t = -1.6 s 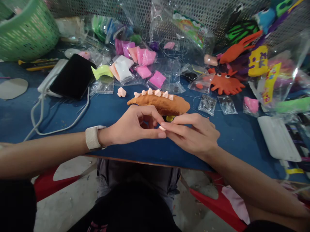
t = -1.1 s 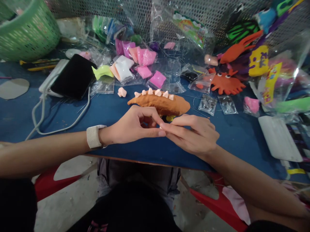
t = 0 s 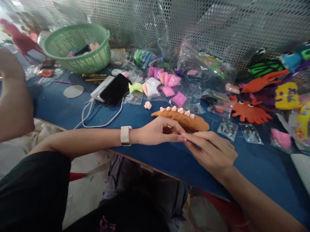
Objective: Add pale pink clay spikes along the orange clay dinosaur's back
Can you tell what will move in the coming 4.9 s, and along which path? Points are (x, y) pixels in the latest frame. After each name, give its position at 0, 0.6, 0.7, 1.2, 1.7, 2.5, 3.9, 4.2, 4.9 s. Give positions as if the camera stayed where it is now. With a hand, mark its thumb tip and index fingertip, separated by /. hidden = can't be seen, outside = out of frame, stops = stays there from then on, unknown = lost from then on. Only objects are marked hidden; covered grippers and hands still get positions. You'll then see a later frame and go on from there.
left hand: (190, 142)/(184, 140) (192, 147)/(183, 139) (192, 151)/(181, 139) (189, 145)/(180, 139) (190, 145)/(182, 140) (194, 144)/(185, 141) (193, 141)/(184, 139) (192, 138)/(185, 137) (188, 133)/(181, 133)
right hand: (186, 134)/(184, 135) (185, 135)/(183, 135) (185, 135)/(182, 135) (181, 138)/(179, 136) (184, 138)/(183, 137) (184, 136)/(185, 136) (185, 134)/(185, 135) (183, 136)/(185, 134) (184, 138)/(186, 135)

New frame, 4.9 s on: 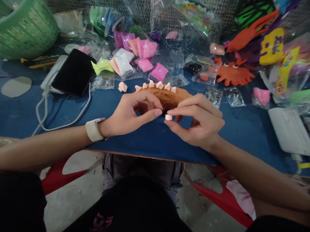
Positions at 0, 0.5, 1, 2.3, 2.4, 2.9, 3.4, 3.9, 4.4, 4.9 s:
left hand: (167, 112)/(161, 113) (165, 119)/(159, 118) (164, 119)/(162, 118) (162, 121)/(164, 119) (162, 121)/(165, 118) (166, 123)/(167, 114) (169, 124)/(164, 121) (166, 121)/(165, 117) (163, 120)/(165, 118) (163, 121)/(163, 120)

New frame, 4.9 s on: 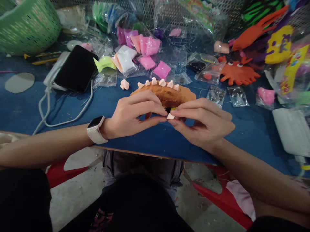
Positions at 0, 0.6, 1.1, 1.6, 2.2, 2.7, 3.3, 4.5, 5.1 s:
small pale pink clay spike: (170, 117) (170, 119) (169, 118) (168, 117) (167, 114) (167, 117) (168, 120) (168, 121) (165, 122)
left hand: (165, 119)/(165, 117) (164, 119)/(166, 118) (165, 120)/(165, 118) (165, 120)/(164, 117) (165, 118)/(163, 117) (163, 121)/(162, 118) (163, 121)/(159, 120) (165, 126)/(169, 116) (166, 127)/(168, 119)
right hand: (168, 117)/(169, 115) (168, 118)/(168, 120) (169, 117)/(166, 119) (168, 117)/(166, 115) (168, 115)/(165, 117) (168, 117)/(167, 119) (164, 121)/(166, 121) (163, 128)/(167, 125) (160, 126)/(167, 130)

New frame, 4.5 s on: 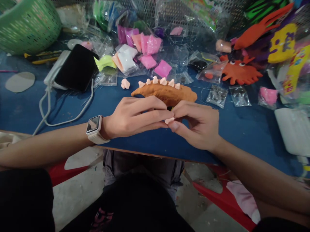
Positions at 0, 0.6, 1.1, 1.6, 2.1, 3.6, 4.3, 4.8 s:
small pale pink clay spike: (170, 121) (166, 122) (173, 118) (174, 128) (174, 125) (169, 122) (173, 119) (173, 119)
left hand: (166, 125)/(170, 116) (167, 127)/(169, 119) (167, 120)/(167, 116) (174, 133)/(174, 126) (175, 132)/(171, 124) (173, 129)/(167, 124) (173, 126)/(172, 121) (171, 127)/(170, 123)
right hand: (164, 128)/(169, 125) (161, 126)/(168, 130) (169, 120)/(170, 117) (170, 126)/(170, 123) (168, 124)/(169, 121) (167, 121)/(167, 119) (170, 120)/(173, 114) (168, 121)/(173, 118)

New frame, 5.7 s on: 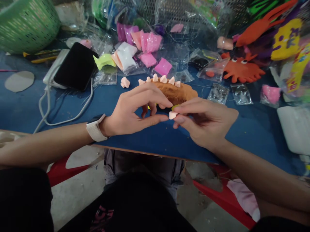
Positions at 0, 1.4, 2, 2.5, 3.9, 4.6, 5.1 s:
small pale pink clay spike: (172, 115) (173, 116) (172, 115) (171, 113) (170, 109) (171, 118) (171, 120)
left hand: (169, 122)/(171, 110) (170, 122)/(170, 116) (170, 119)/(170, 114) (172, 119)/(169, 112) (167, 113)/(170, 110) (173, 122)/(169, 117) (174, 123)/(169, 121)
right hand: (171, 117)/(171, 112) (167, 120)/(171, 116) (169, 116)/(171, 115) (168, 115)/(169, 113) (171, 114)/(169, 105) (167, 120)/(167, 117) (167, 121)/(168, 120)

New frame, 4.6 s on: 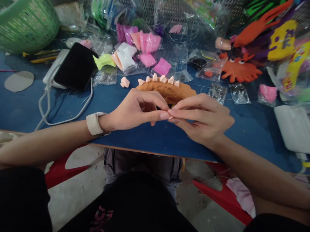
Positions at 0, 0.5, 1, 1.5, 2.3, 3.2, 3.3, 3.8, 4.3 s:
left hand: (172, 120)/(168, 116) (173, 122)/(168, 121) (172, 122)/(168, 121) (172, 123)/(167, 122) (172, 125)/(166, 122) (173, 118)/(167, 118) (172, 114)/(166, 117) (175, 121)/(167, 119) (175, 118)/(166, 116)
right hand: (166, 119)/(166, 116) (166, 120)/(168, 119) (165, 120)/(169, 118) (167, 119)/(169, 120) (166, 120)/(167, 119) (170, 116)/(170, 114) (169, 116)/(170, 114) (169, 116)/(169, 115) (173, 115)/(168, 118)

